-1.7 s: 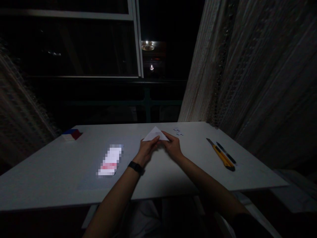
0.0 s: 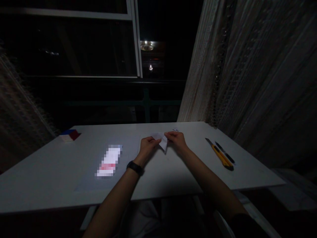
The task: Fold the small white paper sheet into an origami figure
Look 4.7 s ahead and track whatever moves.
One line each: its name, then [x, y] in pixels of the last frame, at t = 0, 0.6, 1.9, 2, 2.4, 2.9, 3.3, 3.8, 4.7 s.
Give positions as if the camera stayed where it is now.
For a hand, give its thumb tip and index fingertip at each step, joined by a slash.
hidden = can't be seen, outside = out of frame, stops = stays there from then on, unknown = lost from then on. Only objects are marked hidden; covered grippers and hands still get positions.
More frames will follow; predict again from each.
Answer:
folded white paper: [162, 141] [162, 140] [162, 132] [164, 133] [163, 131] [161, 129] stops
left hand: [162, 140]/[159, 143] [162, 138]/[159, 141] [162, 141]/[160, 138] [163, 141]/[161, 138] [161, 139]/[159, 136] [159, 137]/[157, 137] [160, 138]/[157, 132] stops
right hand: [165, 134]/[165, 135] [166, 134]/[165, 135] [164, 137]/[163, 129] [164, 139]/[163, 127] [169, 134]/[172, 120] [164, 136]/[162, 135] [163, 136]/[163, 136] [163, 135]/[162, 134] [161, 135]/[161, 133]

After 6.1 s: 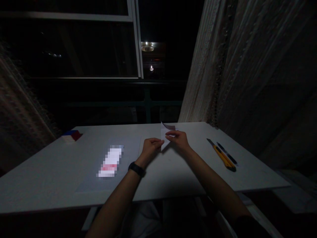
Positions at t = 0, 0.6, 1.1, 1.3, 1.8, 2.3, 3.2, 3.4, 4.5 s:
folded white paper: [165, 134] [162, 133] [163, 134] [163, 134] [160, 132] [160, 132] [159, 132] [158, 132] [154, 130]
left hand: [165, 141]/[163, 144] [161, 138]/[159, 141] [163, 140]/[160, 143] [163, 140]/[161, 143] [161, 138]/[159, 140] [160, 138]/[159, 141] [159, 137]/[157, 139] stops
right hand: [166, 137]/[166, 135] [167, 134]/[169, 132] [167, 135]/[170, 137] [168, 135]/[170, 137] [162, 139]/[162, 142] [158, 142]/[159, 147] stops

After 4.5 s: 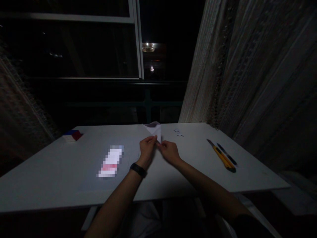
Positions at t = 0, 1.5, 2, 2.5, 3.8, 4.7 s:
folded white paper: [155, 131] [153, 131] [154, 131] [154, 131] [162, 136] [165, 141]
left hand: [158, 137]/[157, 140] [158, 137]/[158, 140] [160, 137]/[158, 140] [159, 137]/[158, 140] [166, 143]/[163, 147] [166, 142]/[162, 148]
right hand: [157, 144]/[160, 148] [164, 144]/[158, 138] [161, 139]/[160, 142] [161, 139]/[161, 143] [165, 140]/[168, 141] [168, 138]/[171, 139]

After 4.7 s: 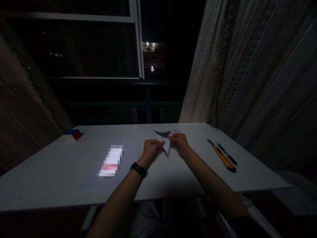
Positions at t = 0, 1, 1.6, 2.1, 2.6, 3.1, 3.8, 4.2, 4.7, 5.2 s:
folded white paper: [165, 141] [162, 139] [158, 135] [153, 137] [152, 139] [153, 141] [165, 137] [165, 137] [162, 145] [163, 151]
left hand: [166, 142]/[162, 148] [163, 140]/[160, 145] [159, 137]/[157, 142] [162, 140]/[156, 143] [160, 140]/[156, 138] [160, 139]/[156, 136] [168, 148]/[166, 148] [170, 149]/[167, 147] [159, 138]/[159, 132] [164, 145]/[162, 143]
right hand: [168, 137]/[171, 139] [164, 140]/[167, 144] [160, 142]/[162, 147] [157, 146]/[160, 150] stops

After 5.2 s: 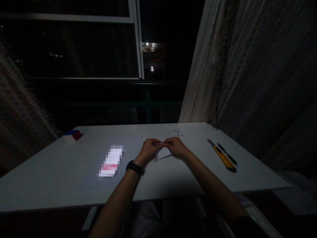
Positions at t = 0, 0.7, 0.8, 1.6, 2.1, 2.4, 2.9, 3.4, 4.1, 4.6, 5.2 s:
folded white paper: [163, 151] [164, 157] [164, 158] [169, 161] [166, 161] [166, 162] [164, 161] [166, 152] [172, 149] [168, 146] [164, 140]
left hand: [164, 145]/[162, 143] [164, 151]/[163, 150] [164, 152]/[164, 153] [165, 154]/[165, 155] [166, 154]/[165, 156] [166, 155]/[166, 156] [163, 154]/[163, 154] [165, 146]/[164, 147] [166, 149]/[165, 152] [166, 146]/[165, 142] [159, 136]/[160, 144]
right hand: [163, 145]/[162, 146] [166, 151]/[166, 150] [166, 153]/[166, 151] [171, 155]/[170, 149] [170, 152]/[168, 149] [172, 153]/[169, 150] [175, 148]/[174, 143] [165, 139]/[168, 142] [170, 134]/[174, 140] [170, 131]/[171, 130] [166, 139]/[168, 129]

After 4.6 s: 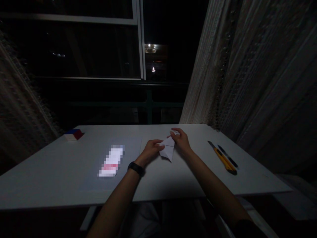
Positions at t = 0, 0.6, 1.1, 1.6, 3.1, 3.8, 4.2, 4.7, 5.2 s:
folded white paper: [168, 147] [165, 141] [164, 144] [167, 144] [165, 152] [164, 139] [164, 141] [164, 144] [165, 145]
left hand: [166, 148]/[165, 143] [160, 137]/[160, 145] [158, 138]/[157, 138] [158, 141]/[158, 139] [162, 141]/[158, 138] [156, 133]/[158, 134] [161, 140]/[159, 138] [161, 141]/[159, 137] [163, 141]/[163, 137]
right hand: [171, 132]/[171, 131] [166, 141]/[168, 131] [165, 145]/[163, 137] [168, 142]/[165, 138] [163, 147]/[165, 147] [167, 137]/[165, 138] [166, 137]/[166, 141] [167, 138]/[167, 138] [167, 140]/[167, 137]

